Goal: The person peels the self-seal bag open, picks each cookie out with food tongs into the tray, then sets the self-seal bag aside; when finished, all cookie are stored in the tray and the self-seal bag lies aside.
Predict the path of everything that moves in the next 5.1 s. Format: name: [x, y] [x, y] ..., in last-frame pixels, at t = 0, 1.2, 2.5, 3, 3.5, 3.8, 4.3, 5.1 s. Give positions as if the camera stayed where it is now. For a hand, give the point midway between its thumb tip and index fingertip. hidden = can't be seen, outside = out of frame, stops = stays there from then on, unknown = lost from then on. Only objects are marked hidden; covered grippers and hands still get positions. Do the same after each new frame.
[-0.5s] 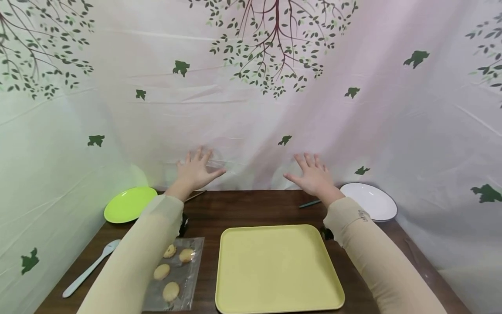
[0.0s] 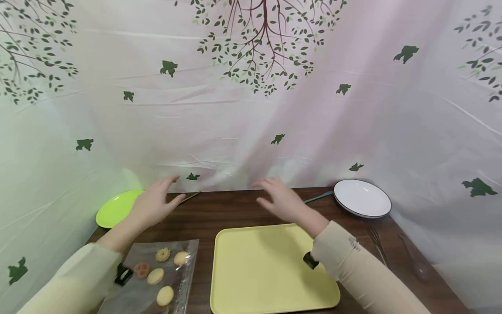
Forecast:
left hand: [183, 186] [173, 277] [173, 277] [173, 277] [173, 277] [173, 276] [172, 275] [165, 273]
right hand: [257, 194] [176, 290] [199, 276] [186, 256] [189, 252] [198, 248] [202, 268] [202, 286]

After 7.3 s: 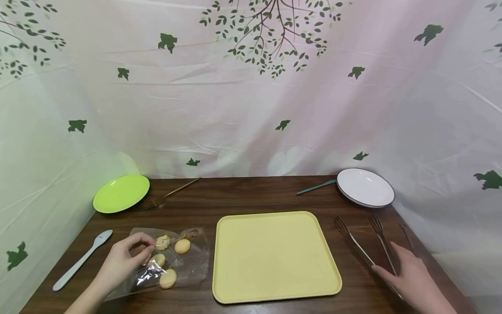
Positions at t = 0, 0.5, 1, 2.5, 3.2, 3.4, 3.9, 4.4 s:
metal food tongs: [376, 256] [375, 252] [325, 228] [213, 241] [211, 241] [216, 238] [245, 228] [273, 229]
plain round cookie: [182, 246] [182, 246] [182, 246] [182, 246] [187, 244] [190, 241] [217, 229] [245, 230]
right hand: [390, 254] [389, 254] [343, 239] [228, 245] [229, 242] [233, 241] [263, 234] [289, 236]

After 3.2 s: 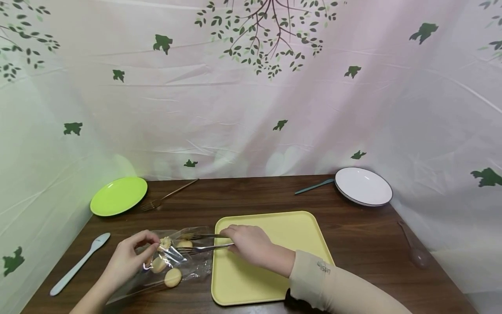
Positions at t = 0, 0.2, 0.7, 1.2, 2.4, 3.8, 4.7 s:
metal food tongs: [209, 242] [214, 239] [243, 229] [271, 230] [217, 258] [203, 257] [247, 232]
plain round cookie: [184, 246] [188, 243] [214, 231] [242, 232] stops
plain round cookie: [173, 277] [173, 277] [173, 277] [173, 277] [173, 277] [175, 266] [217, 236]
right hand: [227, 244] [231, 242] [261, 235] [287, 237] [232, 258] [218, 255] [263, 235]

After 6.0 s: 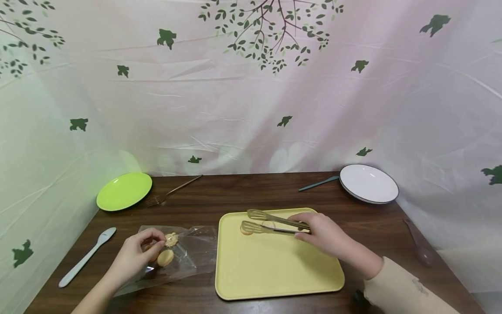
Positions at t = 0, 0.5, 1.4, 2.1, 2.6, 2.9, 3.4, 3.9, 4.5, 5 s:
metal food tongs: [278, 224] [235, 242] [195, 247] [198, 247] [223, 244] [244, 240] [275, 245] [279, 243] [228, 245] [208, 244]
plain round cookie: [166, 257] [166, 257] [166, 257] [172, 255] [194, 249] [215, 243] [246, 246] [251, 247] stops
right hand: [295, 230] [253, 243] [211, 250] [215, 248] [241, 246] [264, 244] [295, 250] [297, 248] [248, 248] [223, 246]

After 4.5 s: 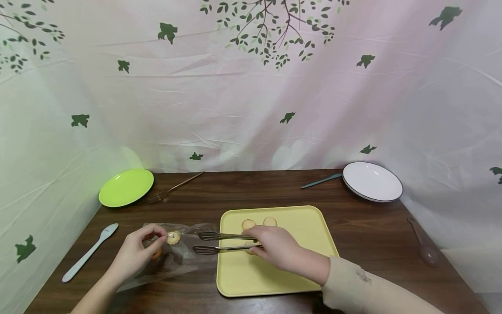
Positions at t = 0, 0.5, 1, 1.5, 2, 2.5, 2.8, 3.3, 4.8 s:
metal food tongs: [230, 243] [210, 241] [198, 242] [194, 237] [199, 238] [203, 238] [221, 237] [267, 233] [250, 237]
ridged swirl cookie: [173, 237] [173, 237] [173, 237] [173, 237] [176, 241] [179, 242] [194, 240] [235, 234] hidden
right hand: [249, 246] [225, 243] [215, 244] [212, 239] [217, 239] [220, 240] [238, 240] [286, 239] [268, 242]

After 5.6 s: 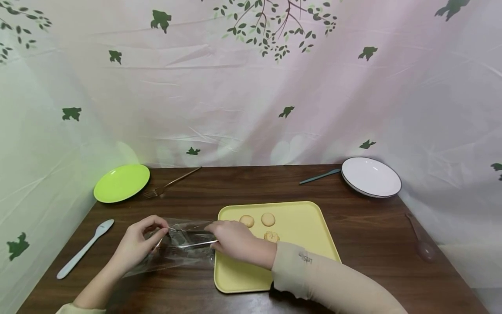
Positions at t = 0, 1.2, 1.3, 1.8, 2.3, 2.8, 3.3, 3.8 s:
metal food tongs: [193, 238] [192, 240] [195, 240] [228, 236] [277, 222] [315, 223] [321, 223] [357, 222]
brown pretzel-shaped cookie: hidden [166, 240] [168, 240] [199, 236] [246, 215] [284, 215] [289, 218] [289, 218]
left hand: [168, 231] [170, 230] [170, 230] [170, 229] [167, 230] [167, 231] [169, 234] [175, 243]
right hand: [210, 240] [209, 242] [213, 242] [245, 240] [295, 228] [332, 231] [340, 234] [374, 232]

